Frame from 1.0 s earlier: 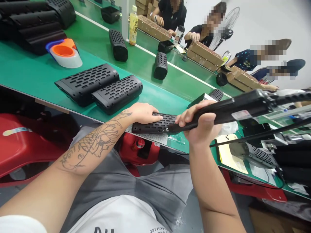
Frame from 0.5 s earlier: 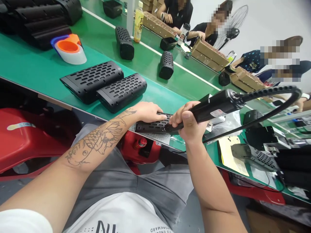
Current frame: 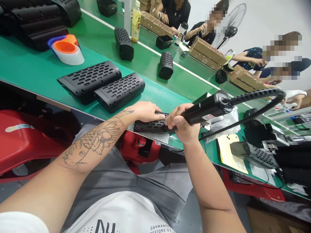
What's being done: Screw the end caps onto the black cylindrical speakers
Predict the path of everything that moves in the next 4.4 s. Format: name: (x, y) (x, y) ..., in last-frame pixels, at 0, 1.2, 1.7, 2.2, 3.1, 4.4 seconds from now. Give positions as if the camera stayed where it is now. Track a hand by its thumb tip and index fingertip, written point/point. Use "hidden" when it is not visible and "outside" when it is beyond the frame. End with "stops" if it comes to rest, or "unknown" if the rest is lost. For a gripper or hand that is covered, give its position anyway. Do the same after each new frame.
black electric screwdriver: (202, 111) (207, 104) (176, 101) (173, 109) (255, 117) (240, 121)
black cylindrical speaker: (154, 124) (154, 124) (150, 125) (149, 126) (196, 84) (203, 87)
black cylindrical speaker: (166, 65) (166, 65) (166, 65) (166, 65) (166, 65) (157, 122)
left hand: (165, 118)/(160, 115) (160, 120)/(159, 119) (156, 120)/(155, 119) (158, 116)/(156, 116) (197, 91)/(191, 81) (133, 132)/(140, 110)
right hand: (171, 117)/(177, 117) (178, 105)/(176, 104) (142, 108)/(153, 113) (139, 121)/(150, 117) (238, 109)/(235, 115) (217, 114)/(212, 117)

